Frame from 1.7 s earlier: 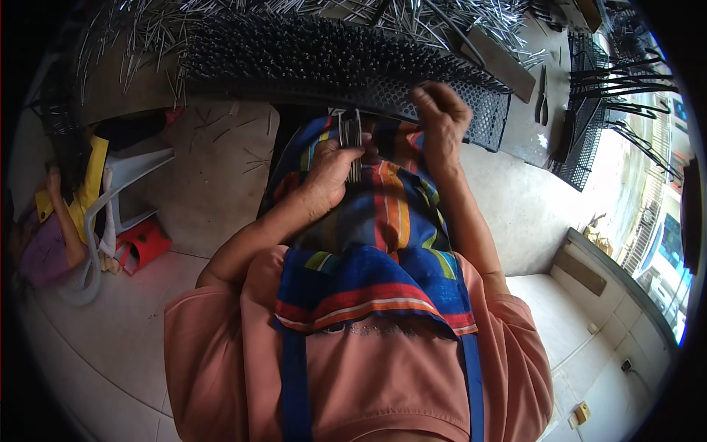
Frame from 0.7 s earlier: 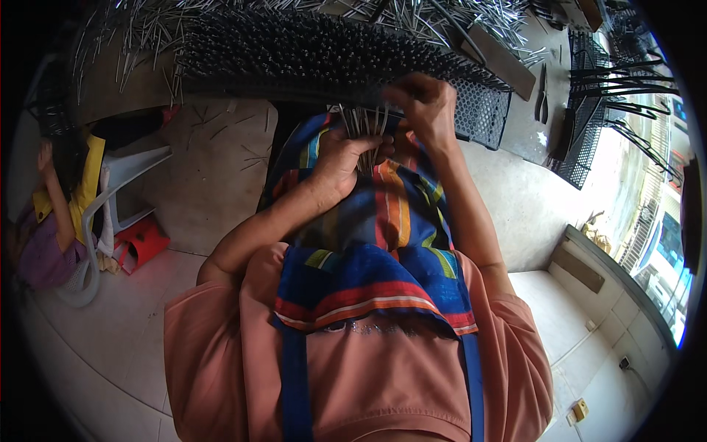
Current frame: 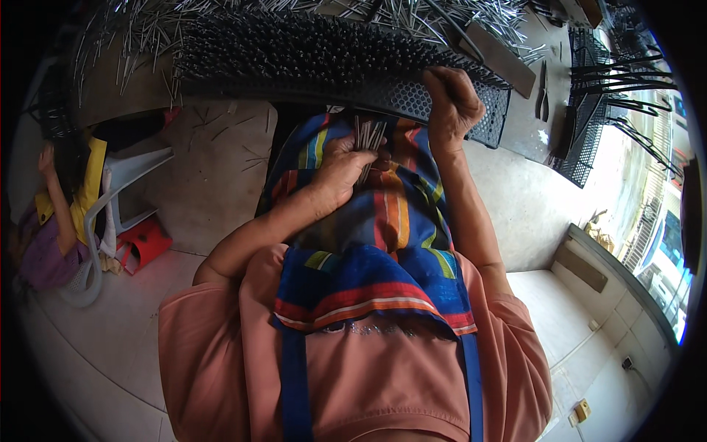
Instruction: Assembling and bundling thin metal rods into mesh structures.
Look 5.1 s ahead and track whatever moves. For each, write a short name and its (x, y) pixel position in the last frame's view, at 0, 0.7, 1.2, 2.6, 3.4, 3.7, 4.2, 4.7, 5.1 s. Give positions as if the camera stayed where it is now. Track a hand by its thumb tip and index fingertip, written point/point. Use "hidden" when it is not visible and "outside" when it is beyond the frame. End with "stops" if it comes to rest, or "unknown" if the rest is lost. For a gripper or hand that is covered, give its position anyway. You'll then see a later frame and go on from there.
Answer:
small bundle of thin metal rods: (367, 144) (372, 130) (369, 131) (357, 140) (358, 142) (358, 132) (364, 141) (366, 138) (367, 133)
left hand: (377, 156)/(385, 144) (388, 132)/(395, 121) (384, 127)/(390, 122) (367, 139)/(374, 129) (365, 148)/(370, 135) (365, 133)/(371, 122) (367, 140)/(375, 135) (370, 141)/(378, 127) (372, 135)/(376, 123)
right hand: (425, 76)/(430, 73) (411, 76)/(413, 70) (426, 93)/(426, 93) (393, 73)/(397, 67) (382, 77)/(385, 69) (379, 94)/(383, 92) (416, 75)/(418, 72) (396, 78)/(399, 72) (387, 72)/(386, 61)

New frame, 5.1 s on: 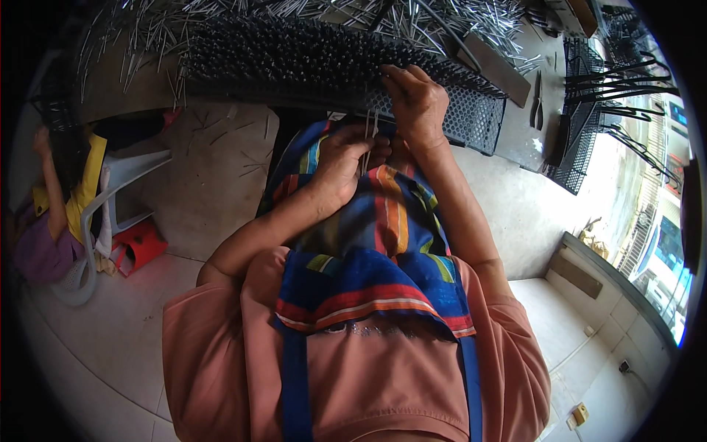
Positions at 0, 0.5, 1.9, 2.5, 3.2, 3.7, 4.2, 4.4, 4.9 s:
small bundle of thin metal rods: (368, 139) (373, 138) (392, 145) hidden hidden hidden hidden hidden hidden
left hand: (373, 141)/(376, 130) (377, 138)/(381, 130) (388, 146)/(391, 143) (297, 142)/(301, 135) (308, 141)/(310, 134) (326, 132)/(331, 124) (310, 119)/(316, 108) (299, 106)/(306, 90) outside
right hand: (389, 80)/(389, 69) (404, 88)/(400, 72) (409, 125)/(408, 128) (425, 88)/(428, 85) (406, 91)/(406, 88) (404, 91)/(407, 91) (403, 89)/(409, 91) (406, 119)/(412, 120) (403, 162)/(402, 161)

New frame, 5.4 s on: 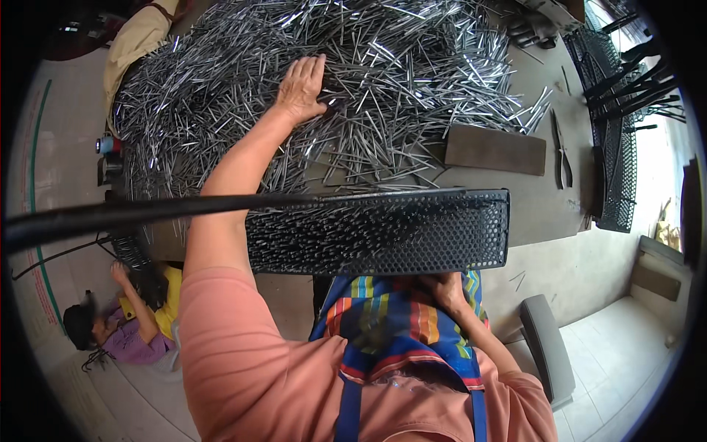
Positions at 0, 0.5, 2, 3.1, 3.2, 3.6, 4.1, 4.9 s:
thick bundle of thin metal rods: hidden hidden (280, 71) (336, 126) (313, 140) (176, 199) (182, 216) (384, 327)
left hand: (327, 99)/(330, 55) (326, 106)/(327, 71) (301, 56)/(301, 59) (342, 159)/(346, 143) (315, 153)/(311, 147) (180, 188)/(179, 186) (188, 202)/(181, 205) (397, 340)/(406, 327)
right hand: (425, 279)/(426, 266) (420, 272)/(421, 262) (341, 120)/(328, 108) (382, 61)/(362, 78) (395, 67)/(388, 71) (451, 218)/(450, 203) (396, 291)/(394, 283) (438, 295)/(408, 286)

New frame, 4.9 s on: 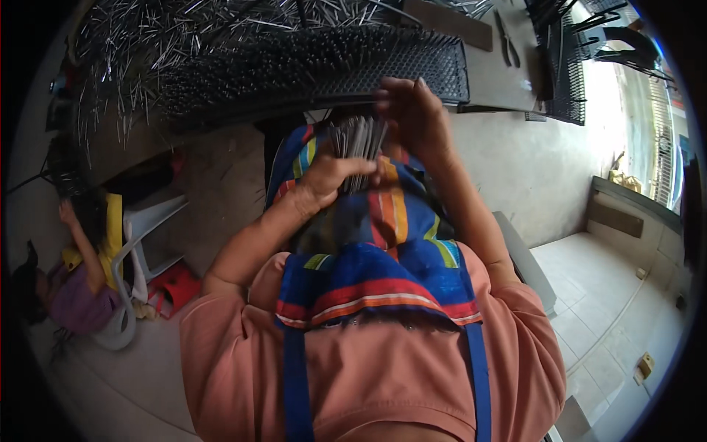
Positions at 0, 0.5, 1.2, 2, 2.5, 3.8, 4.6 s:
thick bundle of thin metal rods: (356, 152) (347, 141) (342, 148) (355, 129) (353, 126) (369, 123) (351, 150)
left hand: (374, 167)/(381, 151) (366, 149)/(367, 122) (358, 158)/(358, 139) (371, 134)/(368, 118) (370, 132)/(370, 115) (357, 141)/(367, 114) (369, 162)/(371, 135)
right hand: (415, 89)/(380, 93) (372, 122)/(376, 124) (412, 81)/(408, 81) (389, 55)/(390, 50) (388, 55)/(387, 45) (358, 153)/(352, 135) (373, 132)/(374, 131)

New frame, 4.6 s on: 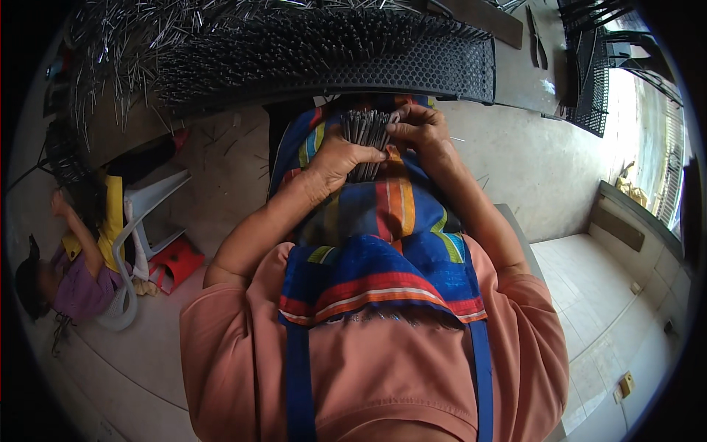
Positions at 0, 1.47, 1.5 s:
thick bundle of thin metal rods: (365, 143) (361, 127) (360, 128)
left hand: (383, 157)/(387, 128) (378, 141)/(376, 112) (378, 140)/(376, 111)
right hand: (390, 125)/(390, 124) (410, 51)/(411, 48) (410, 51)/(410, 47)

